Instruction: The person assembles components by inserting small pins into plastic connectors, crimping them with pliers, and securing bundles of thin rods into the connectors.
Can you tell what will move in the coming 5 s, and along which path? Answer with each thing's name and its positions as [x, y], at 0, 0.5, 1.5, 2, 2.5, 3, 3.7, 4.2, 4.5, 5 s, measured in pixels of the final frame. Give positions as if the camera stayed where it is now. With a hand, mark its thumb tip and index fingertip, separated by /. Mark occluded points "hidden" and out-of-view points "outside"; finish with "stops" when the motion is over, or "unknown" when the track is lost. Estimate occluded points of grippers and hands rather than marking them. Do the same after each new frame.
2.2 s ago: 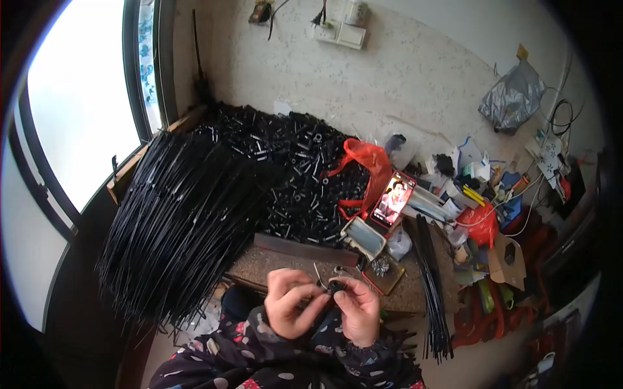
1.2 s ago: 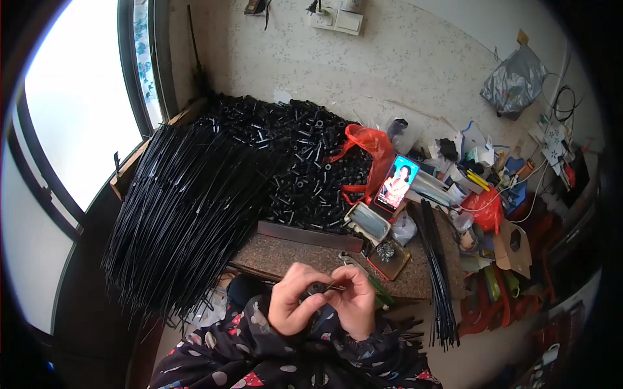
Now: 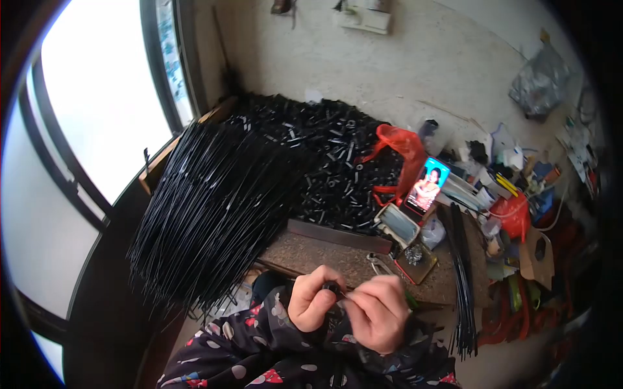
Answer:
green-handled pliers: [384, 270] [377, 283] [342, 317] [343, 310] [347, 316] [349, 313] [361, 309] [414, 236] [401, 242] [436, 232]
black rod bundle with plastic connector: [331, 289] [332, 292] [309, 273] [317, 273] [316, 277] [314, 275] [341, 269] [336, 269] [335, 263] [342, 284]
left hand: [334, 293]/[341, 285] [349, 301]/[363, 284] [321, 269]/[337, 255] [349, 302]/[348, 260] [345, 317]/[343, 262] [344, 292]/[340, 267] [368, 277]/[364, 260] [363, 280]/[360, 251] [364, 274]/[360, 246] [366, 297]/[370, 268]
right hand: [347, 303]/[349, 289] [381, 304]/[384, 288] [345, 352]/[335, 333] [341, 345]/[341, 329] [342, 359]/[339, 341] [355, 336]/[341, 327] [349, 338]/[347, 324] [418, 256]/[423, 248] [414, 257]/[416, 248] [416, 252]/[421, 250]

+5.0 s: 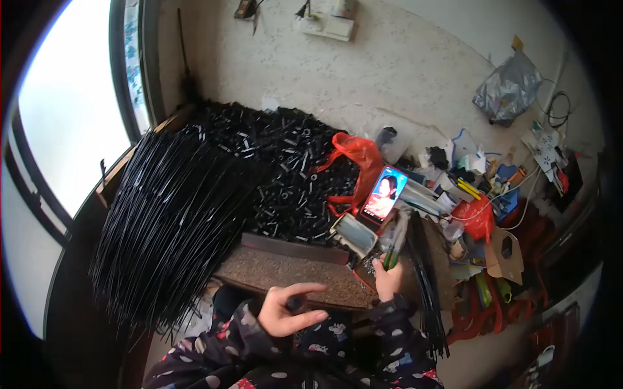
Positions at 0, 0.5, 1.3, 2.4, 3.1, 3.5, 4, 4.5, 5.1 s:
green-handled pliers: [394, 241] [374, 289] [302, 329] [306, 331] [304, 325] [312, 282] [333, 282] stops
black rod bundle with plastic connector: [295, 303] [307, 317] [262, 292] [260, 299] [259, 294] [245, 278] [236, 283] [443, 234] [426, 254]
left hand: [321, 315]/[323, 286] [338, 332]/[327, 285] [294, 324]/[293, 271] [293, 313]/[288, 291] [294, 302]/[281, 288] [270, 275]/[268, 250] [259, 288]/[266, 264] [171, 343]/[174, 244] [119, 317]/[106, 254]
right hand: [374, 262]/[380, 259] [324, 318]/[335, 308] [313, 357]/[305, 346] [304, 352]/[303, 338] [305, 341]/[306, 322] [320, 308]/[328, 290] [339, 302]/[352, 285] [418, 289]/[426, 274] [435, 276]/[444, 277]

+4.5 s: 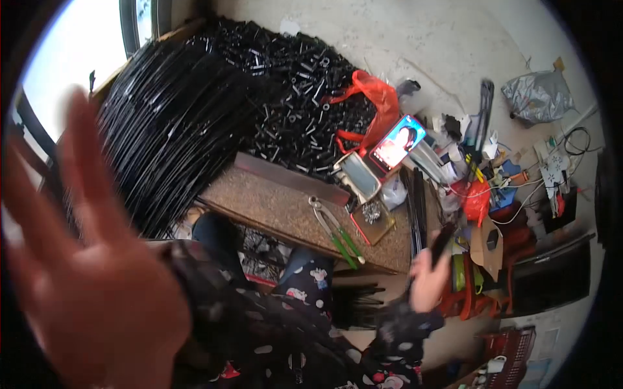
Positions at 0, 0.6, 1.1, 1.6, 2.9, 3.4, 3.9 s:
black rod bundle with plastic connector: [461, 199] [422, 217] [421, 215] hidden hidden hidden hidden
bundle of thin black rods: hidden hidden hidden hidden hidden [109, 83] [105, 59]
left hand: outside [38, 258]/[32, 126] [58, 252]/[38, 141] unknown
right hand: [425, 250]/[434, 237] [426, 243]/[434, 246] [425, 244]/[435, 245] [387, 238]/[394, 222] [335, 235]/[331, 228] stops

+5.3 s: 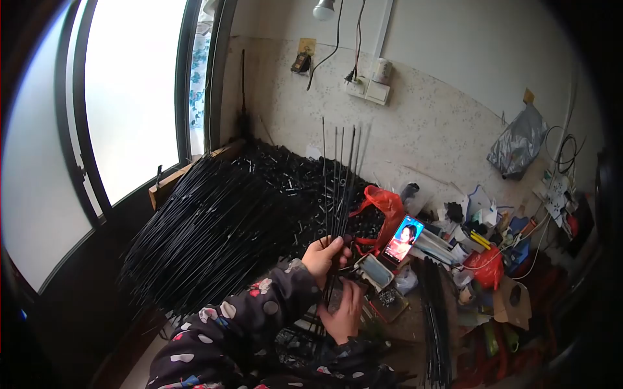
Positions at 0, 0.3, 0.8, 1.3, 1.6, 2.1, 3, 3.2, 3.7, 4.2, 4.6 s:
bundle of thin black rods: [337, 233] [327, 257] [354, 247] [352, 257] [345, 254] [335, 307] [324, 297] [324, 291] [324, 287] [325, 288] [331, 274]
left hand: [340, 237]/[348, 239] [328, 243]/[341, 257] [292, 149]/[297, 160] [222, 219]/[222, 212] [353, 265]/[359, 267] [324, 334]/[334, 328] [314, 326]/[321, 324] [313, 324]/[322, 324] [322, 320]/[333, 311] [321, 322]/[328, 316] [336, 304]/[344, 301]
right hand: [326, 299]/[348, 276] [331, 306]/[323, 305] [349, 285]/[342, 287] [349, 295]/[341, 296] [333, 303]/[328, 303] [353, 269]/[334, 276] [336, 269]/[326, 277] [343, 263]/[336, 259] [366, 276]/[328, 281] [334, 305]/[327, 291] [371, 270]/[374, 268]

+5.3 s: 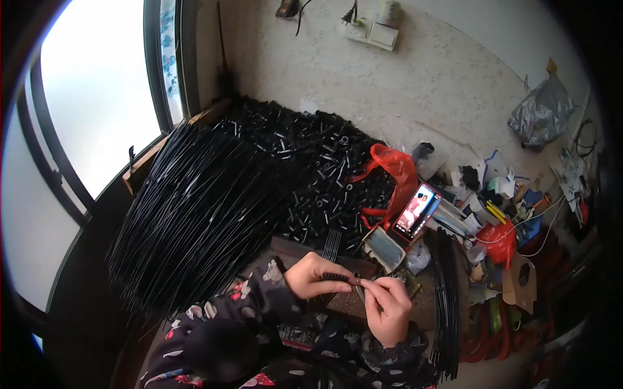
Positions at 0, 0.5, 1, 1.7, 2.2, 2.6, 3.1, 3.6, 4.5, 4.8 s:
bundle of thin black rods: [326, 272] [323, 284] [322, 284] [326, 289] [315, 286] [317, 282] stops
thin metal wire pin: [355, 280] [356, 295] [352, 303] hidden hidden hidden hidden hidden hidden hidden
left hand: [347, 289]/[353, 281] [349, 305]/[356, 294] [347, 314]/[358, 301] [310, 315]/[334, 282] [308, 333]/[319, 294] [310, 328]/[320, 291] [305, 327]/[320, 291] [305, 325]/[321, 291] [306, 319]/[321, 291] [307, 327]/[322, 292]
right hand: [371, 291]/[368, 282] [369, 307]/[365, 295] [367, 309]/[362, 301] [325, 371]/[309, 365] [382, 250]/[383, 248] [346, 256]/[342, 254] [343, 254]/[339, 252] [336, 254]/[338, 253] [353, 260]/[347, 257] [340, 251]/[341, 248]

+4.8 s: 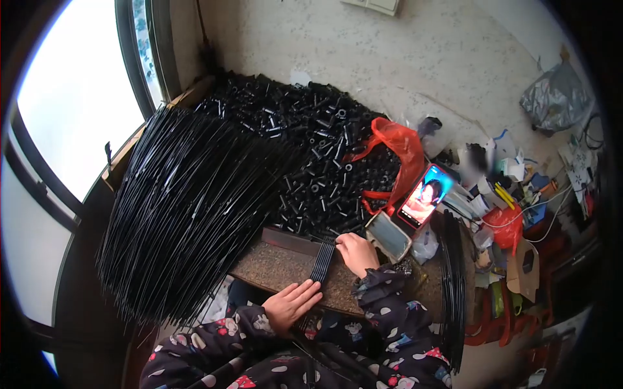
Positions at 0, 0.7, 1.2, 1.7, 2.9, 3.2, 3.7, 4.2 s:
bundle of thin black rods: [316, 281] [314, 288] [315, 286] [316, 286] [315, 320] [330, 363] [287, 226] [373, 294]
left hand: [305, 330]/[320, 293] [304, 337]/[318, 298] [300, 334]/[319, 296] [297, 333]/[320, 297] [305, 342]/[330, 313] [330, 350]/[355, 332] [301, 212]/[305, 226] [335, 314]/[359, 316]
right hand: [340, 243]/[341, 239] [387, 242]/[389, 238] [350, 250]/[345, 246] [343, 246]/[339, 244] outside unknown

